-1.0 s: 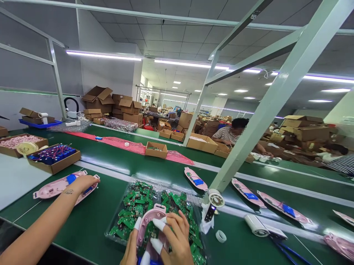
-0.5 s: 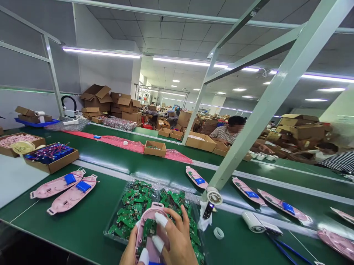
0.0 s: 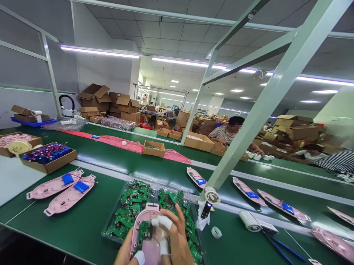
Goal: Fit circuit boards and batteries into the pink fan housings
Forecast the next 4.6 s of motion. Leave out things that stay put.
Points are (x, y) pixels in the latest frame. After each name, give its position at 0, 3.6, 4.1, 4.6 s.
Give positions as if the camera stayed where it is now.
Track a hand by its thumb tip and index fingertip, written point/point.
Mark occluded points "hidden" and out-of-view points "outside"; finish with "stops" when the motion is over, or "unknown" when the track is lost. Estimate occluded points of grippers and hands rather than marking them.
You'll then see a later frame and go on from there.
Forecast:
pink fan housing: (149, 237) (136, 253) (139, 253) (121, 222)
right hand: (168, 245)/(157, 222) (150, 256)/(143, 242) (144, 254)/(135, 245) (133, 236)/(133, 218)

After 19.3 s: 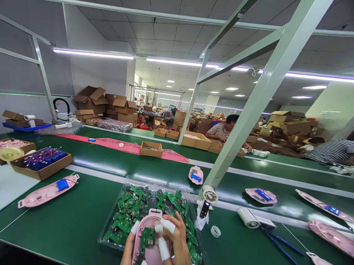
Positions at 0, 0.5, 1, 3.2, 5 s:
pink fan housing: (152, 240) (151, 244) (148, 245) (137, 243) (121, 228)
blue battery pack: hidden hidden hidden outside (126, 239)
right hand: (166, 239)/(160, 223) (158, 245)/(155, 232) (159, 240)/(146, 237) (158, 255)/outside (139, 242)/(142, 216)

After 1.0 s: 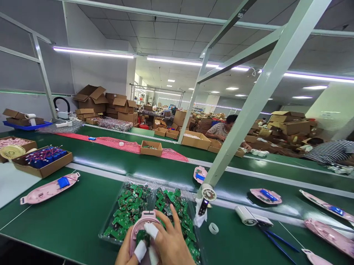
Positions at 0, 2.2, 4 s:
pink fan housing: (147, 240) (136, 238) (121, 224)
blue battery pack: hidden outside (126, 235)
left hand: (137, 240)/(137, 225) (128, 227)/(125, 218) (109, 210)/(117, 209)
right hand: (158, 235)/(146, 232) (157, 249)/(146, 262) (139, 238)/(142, 213)

